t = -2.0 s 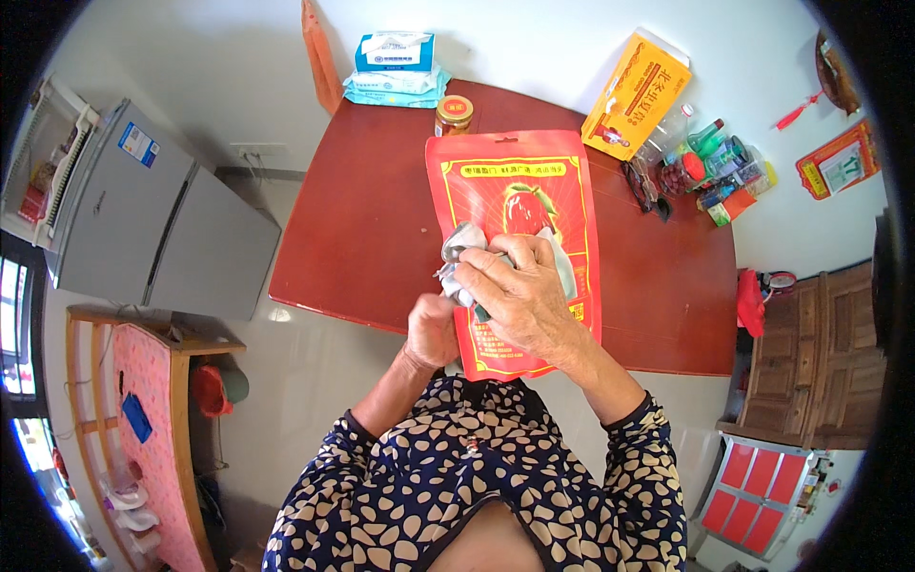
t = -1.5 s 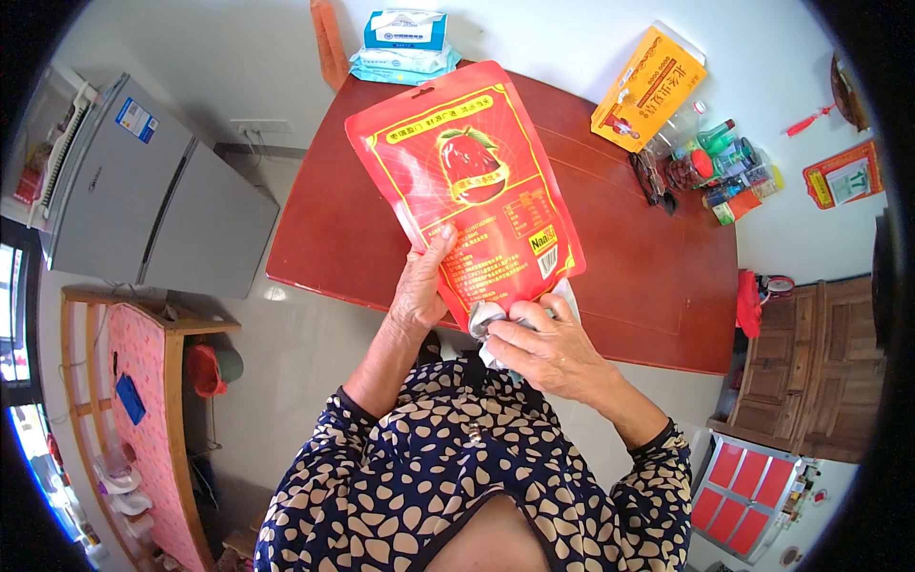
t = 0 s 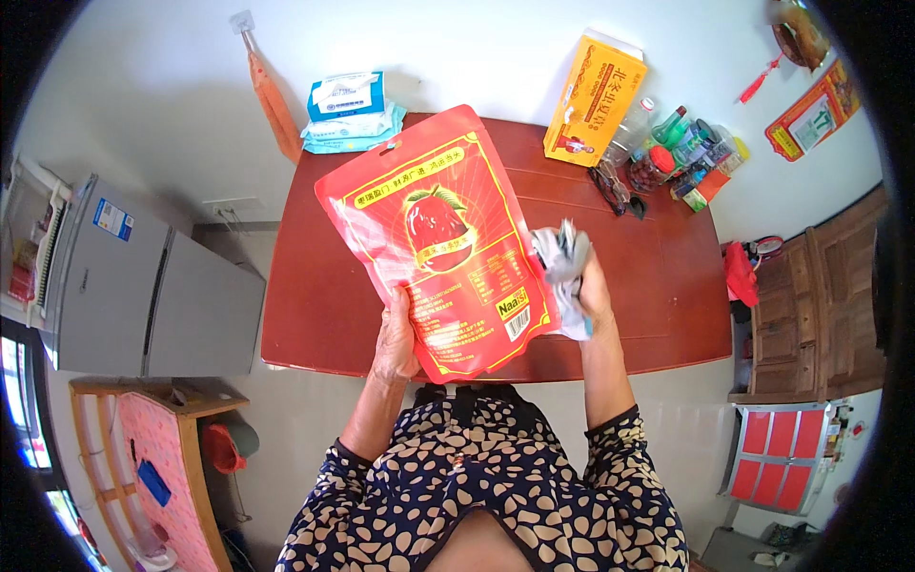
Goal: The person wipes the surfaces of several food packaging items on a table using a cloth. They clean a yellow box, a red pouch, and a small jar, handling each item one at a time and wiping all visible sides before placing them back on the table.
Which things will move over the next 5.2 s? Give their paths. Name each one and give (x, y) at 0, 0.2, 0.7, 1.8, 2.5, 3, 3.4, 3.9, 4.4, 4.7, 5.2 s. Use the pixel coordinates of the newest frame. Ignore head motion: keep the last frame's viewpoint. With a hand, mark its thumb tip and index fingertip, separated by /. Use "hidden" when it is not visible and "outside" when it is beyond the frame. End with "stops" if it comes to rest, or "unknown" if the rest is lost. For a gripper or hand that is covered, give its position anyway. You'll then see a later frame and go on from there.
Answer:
red food pouch: (442, 243) (434, 242) (392, 276) (382, 335) (364, 346) (376, 352) (393, 332) (395, 329) (358, 317) (348, 310) (376, 339)
gray wiping cloth: (563, 272) (540, 278) (478, 374) (431, 239) (391, 347) (474, 368) (444, 416) (387, 407) (480, 341) (417, 400) (345, 304)
left hand: (394, 285)/(427, 278) (397, 281)/(417, 271) (376, 269)/(411, 269) (431, 297)/(453, 311) (420, 310)/(457, 308) (420, 304)/(465, 277) (419, 313)/(462, 302) (436, 292)/(469, 290) (389, 268)/(420, 256) (379, 264)/(404, 253) (423, 275)/(446, 284)
right hand: (570, 238)/(546, 228) (527, 271)/(524, 242) (460, 377)/(470, 315) (418, 224)/(425, 180) (380, 341)/(378, 307) (473, 364)/(476, 336) (446, 401)/(444, 391) (383, 412)/(367, 404) (473, 332)/(479, 314) (410, 395)/(409, 378) (337, 303)/(336, 275)

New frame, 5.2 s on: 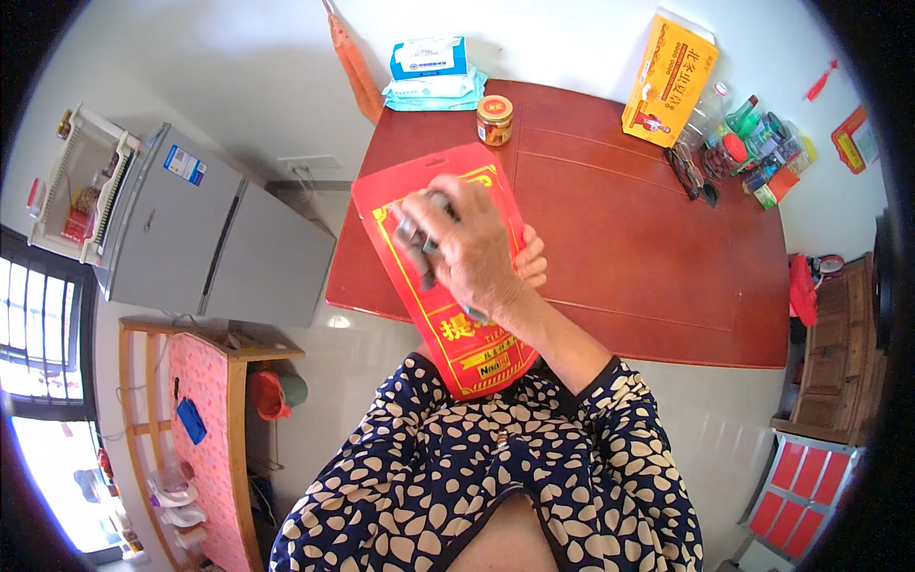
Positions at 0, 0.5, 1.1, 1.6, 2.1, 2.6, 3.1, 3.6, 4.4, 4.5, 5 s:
red food pouch: (446, 286) (405, 248) (393, 252) (394, 252) (391, 241) (459, 196) (583, 132) (579, 57) (601, 58) stops
gray wiping cloth: (422, 239) (533, 277) (498, 315) (487, 293) (478, 281) (497, 279) (621, 227) (621, 193) (622, 210) stops
left hand: (499, 228)/(520, 238) (411, 197)/(433, 181) (381, 188)/(395, 178) (382, 194)/(397, 184) (401, 192)/(419, 181) (424, 186)/(442, 176) (545, 153)/(536, 137) (534, 73)/(527, 68) (560, 81)/(529, 71) (555, 122)/(516, 111) (554, 85)/(532, 72)
right hand: (414, 239)/(417, 208) (536, 258)/(540, 246) (495, 296)/(502, 281) (480, 291)/(486, 277) (490, 302)/(499, 272) (509, 289)/(522, 259) (629, 223)/(629, 195) (627, 185)/(631, 174) (625, 204)/(629, 189) stops

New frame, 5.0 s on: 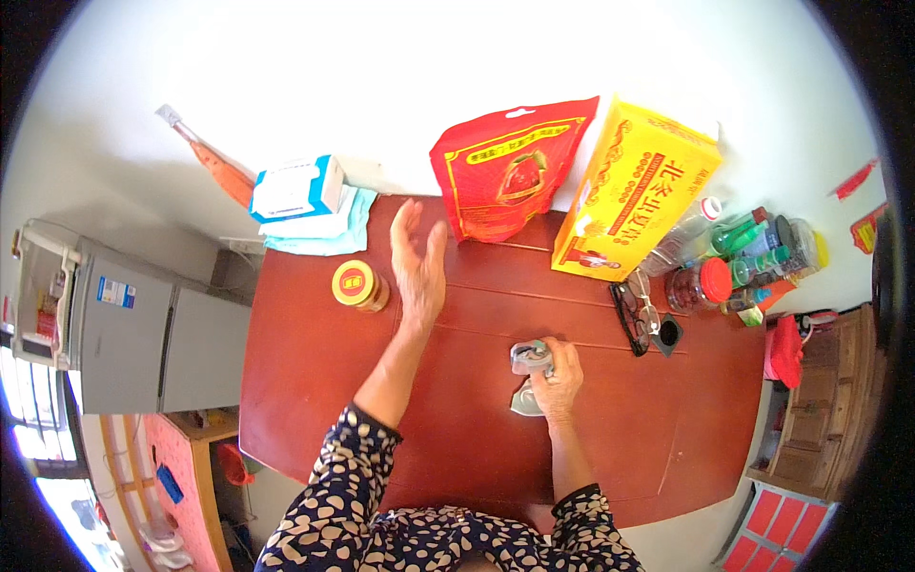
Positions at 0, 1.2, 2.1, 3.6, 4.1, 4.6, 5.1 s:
gray wiping cloth: (530, 369) (527, 368) (478, 353) (354, 481) (307, 530) outside (376, 564)
small jar with gold lid: (359, 286) (359, 286) (395, 360) (270, 486) (235, 492) (263, 543) outside
left hand: (439, 227)/(411, 205) (445, 248)/(414, 222) (437, 363)/(394, 331) (332, 491)/(297, 435) (294, 503)/(255, 424) (317, 546)/(280, 467) outside/(318, 495)
right hand: (540, 361)/(546, 343) (537, 359)/(545, 345) (482, 351)/(507, 317) (357, 468)/(354, 408) (329, 532)/(324, 530) (292, 558)/(280, 565) (346, 544)/(319, 499)

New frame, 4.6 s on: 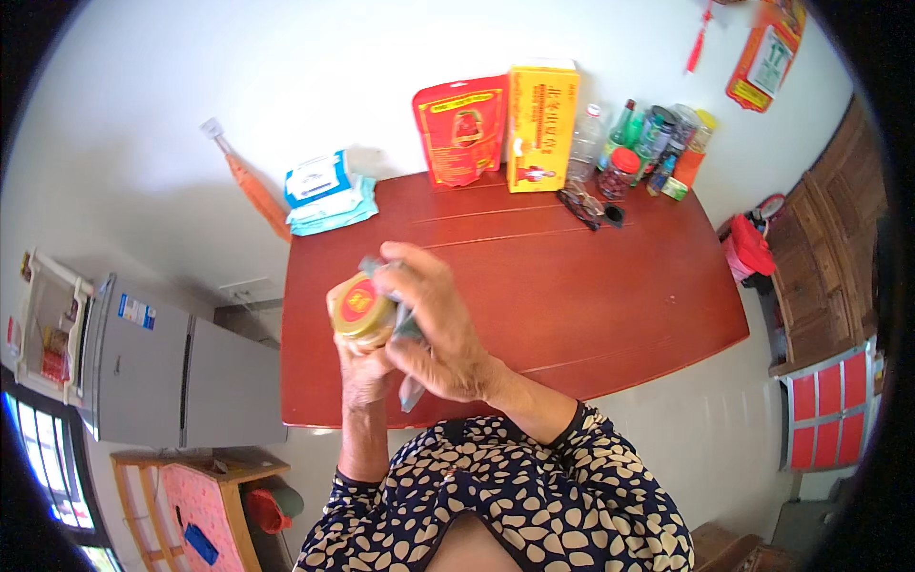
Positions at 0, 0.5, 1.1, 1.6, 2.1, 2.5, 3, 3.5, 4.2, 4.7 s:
gray wiping cloth: (405, 332) (466, 316) (416, 318) (448, 268) (395, 299) (348, 364) (379, 314) (405, 326) (361, 322) (359, 335)
small jar with gold lid: (363, 313) (432, 304) (372, 309) (392, 297) (391, 347) (373, 400) (372, 367) (325, 345) (350, 367) (309, 355)
left hand: (407, 342)/(366, 283) (451, 332)/(404, 278) (388, 331)/(374, 278) (440, 308)/(374, 265) (465, 357)/(400, 296) (427, 386)/(376, 322) (446, 367)/(371, 323) (359, 350)/(331, 306) (413, 384)/(344, 324) (340, 372)/(313, 320)
right hand: (390, 329)/(394, 276) (443, 249)/(416, 234) (412, 283)/(386, 240) (456, 276)/(442, 250) (378, 271)/(355, 288) (393, 401)/(363, 387) (372, 286)/(352, 309) (387, 366)/(392, 290) (351, 305)/(331, 308) (371, 389)/(360, 339)

